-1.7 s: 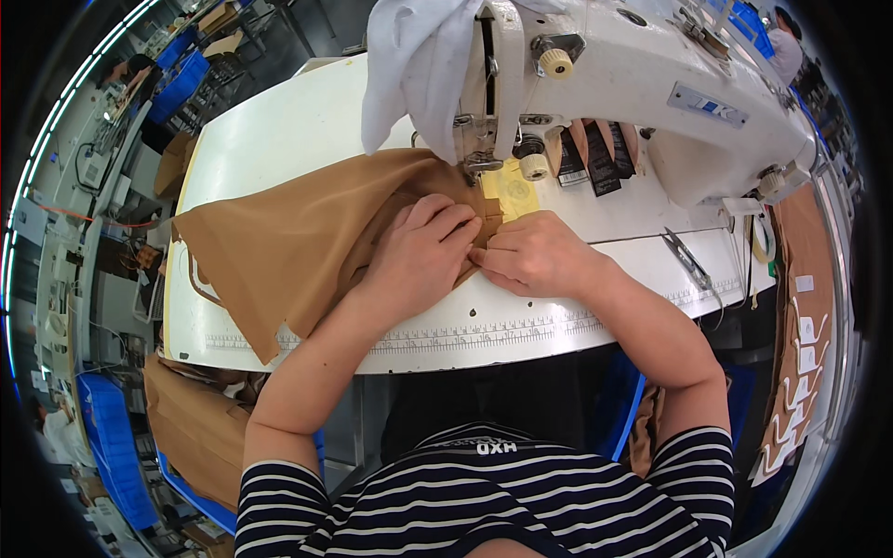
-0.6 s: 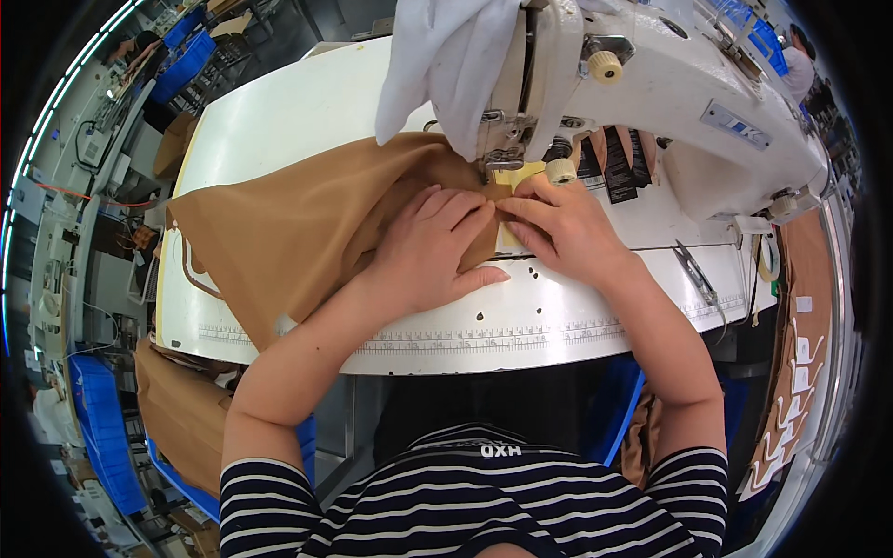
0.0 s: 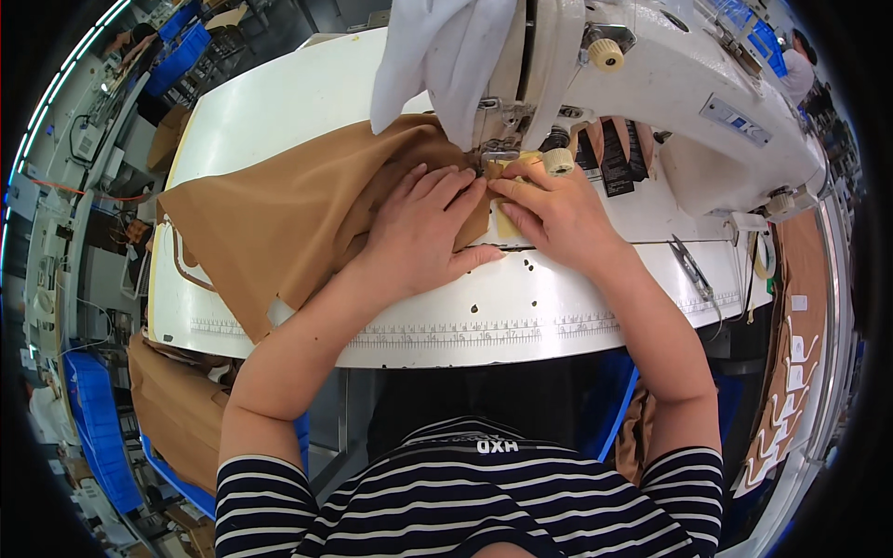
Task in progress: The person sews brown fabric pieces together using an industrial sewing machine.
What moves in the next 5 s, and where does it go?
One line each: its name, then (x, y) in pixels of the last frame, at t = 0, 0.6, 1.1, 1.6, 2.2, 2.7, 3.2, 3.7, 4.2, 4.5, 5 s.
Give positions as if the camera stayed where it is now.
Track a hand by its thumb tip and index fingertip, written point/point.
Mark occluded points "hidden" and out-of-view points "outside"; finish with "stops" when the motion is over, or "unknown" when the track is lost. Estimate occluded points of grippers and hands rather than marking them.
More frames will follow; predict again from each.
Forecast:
brown fabric piece with white trim: (315, 213) (318, 211) (317, 210) (322, 208) (317, 209) (314, 198) (310, 197) (306, 200) (296, 192) (259, 213) (283, 288)
left hand: (491, 254)/(476, 181) (450, 241)/(471, 221) (474, 228)/(471, 226) (474, 230)/(469, 228) (454, 235)/(481, 218) (451, 197)/(471, 179) (450, 189)/(472, 176) (454, 193)/(472, 182) (461, 180)/(460, 152) (402, 210)/(395, 169) (298, 323)/(252, 298)
right hand: (508, 209)/(496, 184) (511, 229)/(507, 210) (492, 229)/(498, 214) (504, 214)/(511, 199) (503, 233)/(503, 220) (498, 205)/(501, 185) (564, 134)/(560, 134) (558, 145)/(564, 152) (518, 206)/(535, 208) (464, 263)/(461, 255) (284, 246)/(291, 252)

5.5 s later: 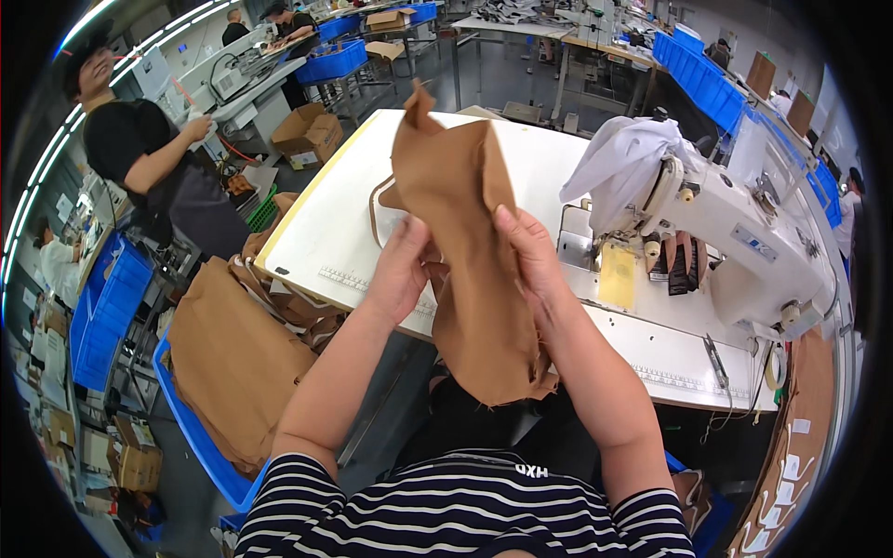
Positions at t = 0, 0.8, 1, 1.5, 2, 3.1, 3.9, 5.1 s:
brown fabric piece with white trim: (467, 251) (435, 207) (453, 226) (466, 238) (470, 252) (480, 266) (474, 261) (253, 144)
left hand: (434, 227)/(438, 219) (448, 153)/(445, 148) (471, 174)/(461, 169) (498, 171)/(485, 171) (510, 189)/(466, 202) (517, 205)/(521, 202) (476, 150)/(476, 154) (287, 29)/(279, 28)
right hand: (498, 205)/(483, 211) (479, 267)/(474, 261) (480, 279)/(504, 243) (561, 258)/(566, 240) (539, 251)/(551, 238) (544, 287)/(561, 278) (559, 252)/(569, 260) (304, 155)/(320, 176)

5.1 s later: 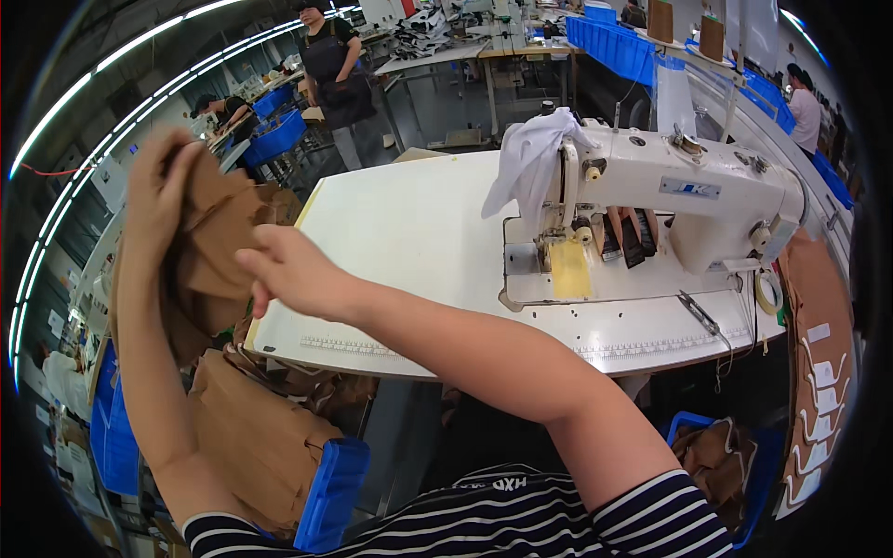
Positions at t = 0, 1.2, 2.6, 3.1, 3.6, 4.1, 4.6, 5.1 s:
brown fabric piece with white trim: (207, 251) (419, 287) (430, 294) (438, 287) (434, 285) (428, 271) (417, 275) (430, 267)
left hand: (206, 147)/(200, 147) (519, 277)/(513, 271) (528, 291)/(539, 275) (530, 287)/(536, 270) (520, 334)/(529, 312) (527, 302)/(533, 292) (545, 290)/(538, 291) (481, 341)/(496, 298)
right hand: (248, 251)/(266, 265) (519, 348)/(517, 301) (557, 292)/(548, 274) (564, 298)/(556, 279) (570, 305)/(555, 286) (562, 299)/(558, 281) (566, 289)/(561, 269) (564, 303)/(542, 294)

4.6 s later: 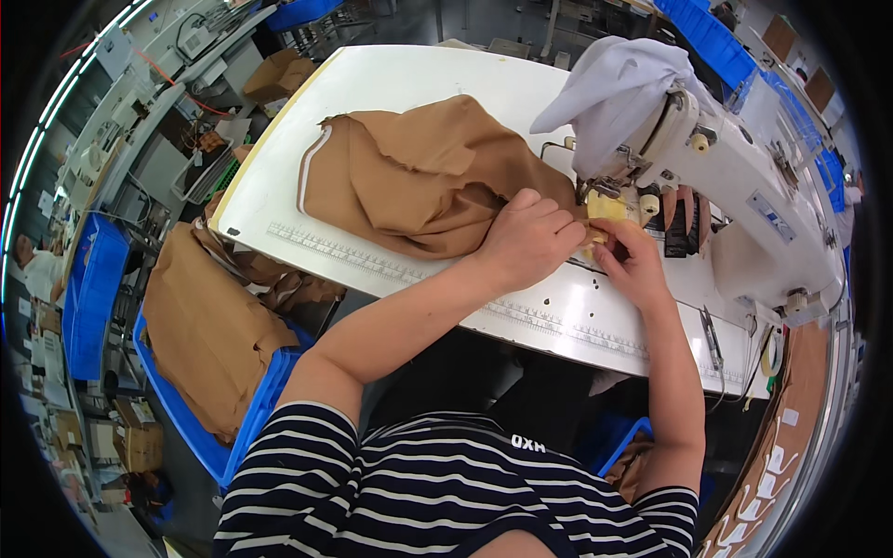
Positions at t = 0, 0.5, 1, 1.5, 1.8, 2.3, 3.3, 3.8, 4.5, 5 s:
brown fabric piece with white trim: (426, 174) (445, 169) (432, 169) (452, 183) (445, 184) (448, 183) (450, 185) (453, 187) stops
left hand: (572, 242)/(565, 240) (484, 280)/(520, 236) (423, 59)/(406, 86) (381, 150)/(364, 146) (550, 274)/(564, 244) (549, 245)/(564, 236) (561, 251)/(560, 238) (552, 253)/(560, 249) stops
right hand: (592, 247)/(594, 224) (585, 262)/(566, 245) (589, 251)/(577, 240) (582, 261)/(567, 245) (578, 261)/(570, 247) (580, 262)/(584, 206) (575, 279)/(566, 256) (562, 288)/(562, 268) (576, 283)/(577, 274) (582, 270)/(579, 253)

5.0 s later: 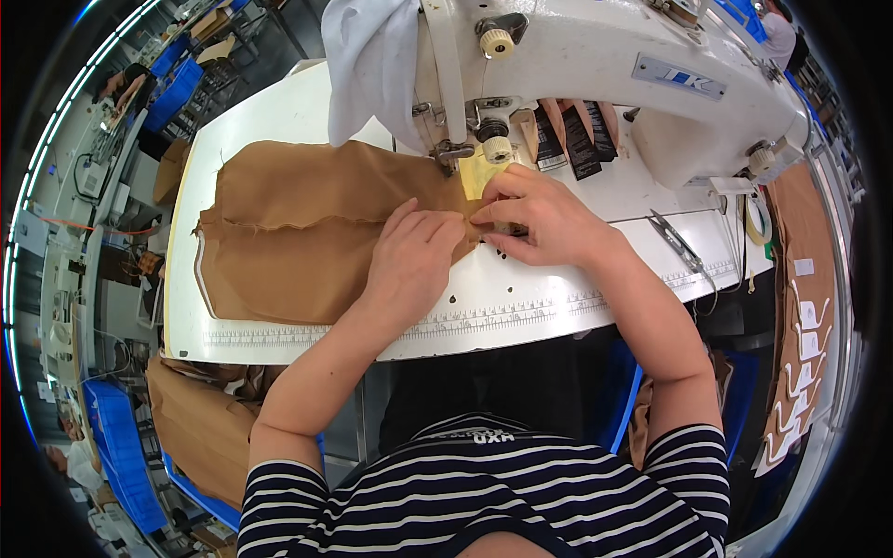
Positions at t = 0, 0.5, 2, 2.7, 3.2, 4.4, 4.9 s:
left hand: (451, 237)/(454, 232) (453, 243)/(458, 233) (484, 286)/(470, 237) (483, 306)/(474, 239) (482, 300)/(473, 229) stops
right hand: (491, 240)/(479, 223) (480, 216)/(471, 198) (490, 235)/(485, 228) (494, 241)/(488, 232) (479, 219)/(462, 184) (478, 215)/(462, 188) (476, 206)/(465, 178)

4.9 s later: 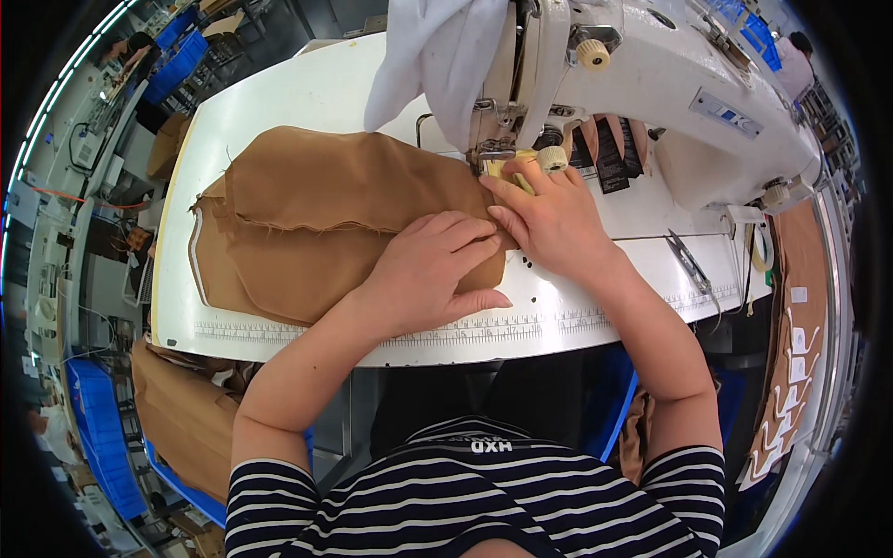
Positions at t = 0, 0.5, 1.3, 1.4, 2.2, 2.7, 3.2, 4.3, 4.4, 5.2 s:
brown fabric piece with white trim: (342, 223) (341, 226) (343, 225) (341, 226) (345, 224) (344, 223) (336, 201) (333, 189) stops
left hand: (500, 308)/(496, 242) (503, 311)/(495, 247) (503, 304)/(493, 243) (503, 307)/(493, 247) (499, 281)/(482, 222) (496, 293)/(487, 230) (483, 261)/(483, 204) (443, 244)/(461, 214) (445, 242)/(463, 211) (450, 227)/(463, 219)
right hand: (499, 211)/(490, 181) (504, 212)/(489, 187) (561, 128)/(561, 142) (559, 128)/(560, 141) (510, 229)/(508, 223) (510, 229)/(498, 218) (502, 211)/(493, 192) (492, 222)/(488, 197) (489, 219)/(483, 198) (506, 213)/(504, 192)

